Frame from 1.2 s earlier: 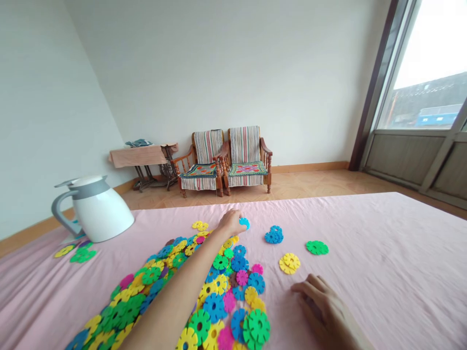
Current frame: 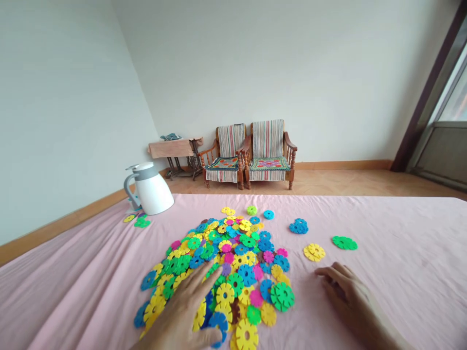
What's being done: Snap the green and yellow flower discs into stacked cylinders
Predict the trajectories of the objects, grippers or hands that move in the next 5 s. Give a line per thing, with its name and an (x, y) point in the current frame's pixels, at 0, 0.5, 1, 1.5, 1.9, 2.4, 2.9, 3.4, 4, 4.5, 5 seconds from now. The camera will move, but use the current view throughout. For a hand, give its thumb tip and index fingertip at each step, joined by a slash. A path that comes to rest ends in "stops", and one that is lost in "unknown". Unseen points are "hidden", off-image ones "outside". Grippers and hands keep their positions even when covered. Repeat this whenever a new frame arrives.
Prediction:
light blue flower disc: hidden hidden hidden hidden hidden hidden hidden (197, 261) (198, 262) (200, 250) (261, 209)
pile of colorful flower discs: (221, 272) (215, 270) (221, 267) (221, 268) (224, 266) (223, 267) (227, 264) (225, 262) stops
left hand: (218, 333)/(221, 271) (257, 327)/(255, 271) (209, 253)/(210, 235) (168, 286)/(159, 264) (204, 267)/(195, 246) (202, 292)/(198, 248) (229, 309)/(225, 265) (263, 276)/(258, 243) (195, 270)/(204, 254) (203, 255)/(205, 244) (262, 215)/(264, 210)

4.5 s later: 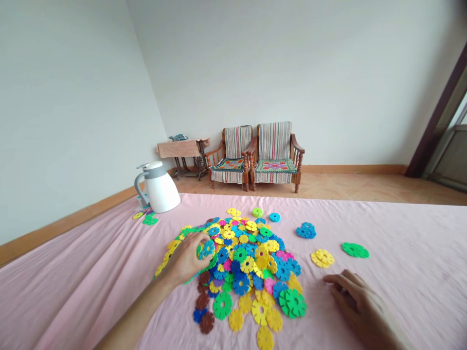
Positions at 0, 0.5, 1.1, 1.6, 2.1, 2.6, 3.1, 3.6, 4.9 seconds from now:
light blue flower disc: (207, 249) (268, 211) (276, 214) stops
yellow flower disc: hidden hidden hidden hidden (269, 243) (269, 243) (271, 243) (267, 256) (326, 259)
left hand: (209, 253)/(212, 243) (269, 217)/(271, 212) (275, 217)/(275, 216) (277, 220)/(279, 215) (263, 278)/(268, 272) (263, 268)/(271, 269) (257, 268)/(264, 272) (250, 262)/(257, 261) (257, 267)/(264, 267)
right hand: (330, 288)/(323, 285) (331, 285)/(322, 285) (331, 284)/(321, 283) (333, 284)/(322, 283) (337, 286)/(325, 285) (337, 291)/(325, 290) (273, 247)/(271, 242) (267, 257)/(265, 253) (272, 272)/(269, 258)

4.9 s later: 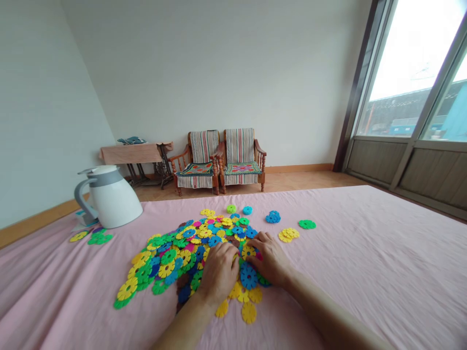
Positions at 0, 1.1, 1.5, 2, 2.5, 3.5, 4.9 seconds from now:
yellow flower disc: (248, 252) (299, 238) stops
blue flower disc: (249, 278) (249, 282) (248, 276) (276, 218) (271, 218) stops
blue flower disc: hidden hidden hidden (248, 265) (248, 262) hidden (279, 220)
right hand: (250, 257)/(246, 246) (255, 297)/(249, 274) (258, 282)/(255, 274) (279, 218)/(280, 218) (253, 259)/(250, 254) unknown

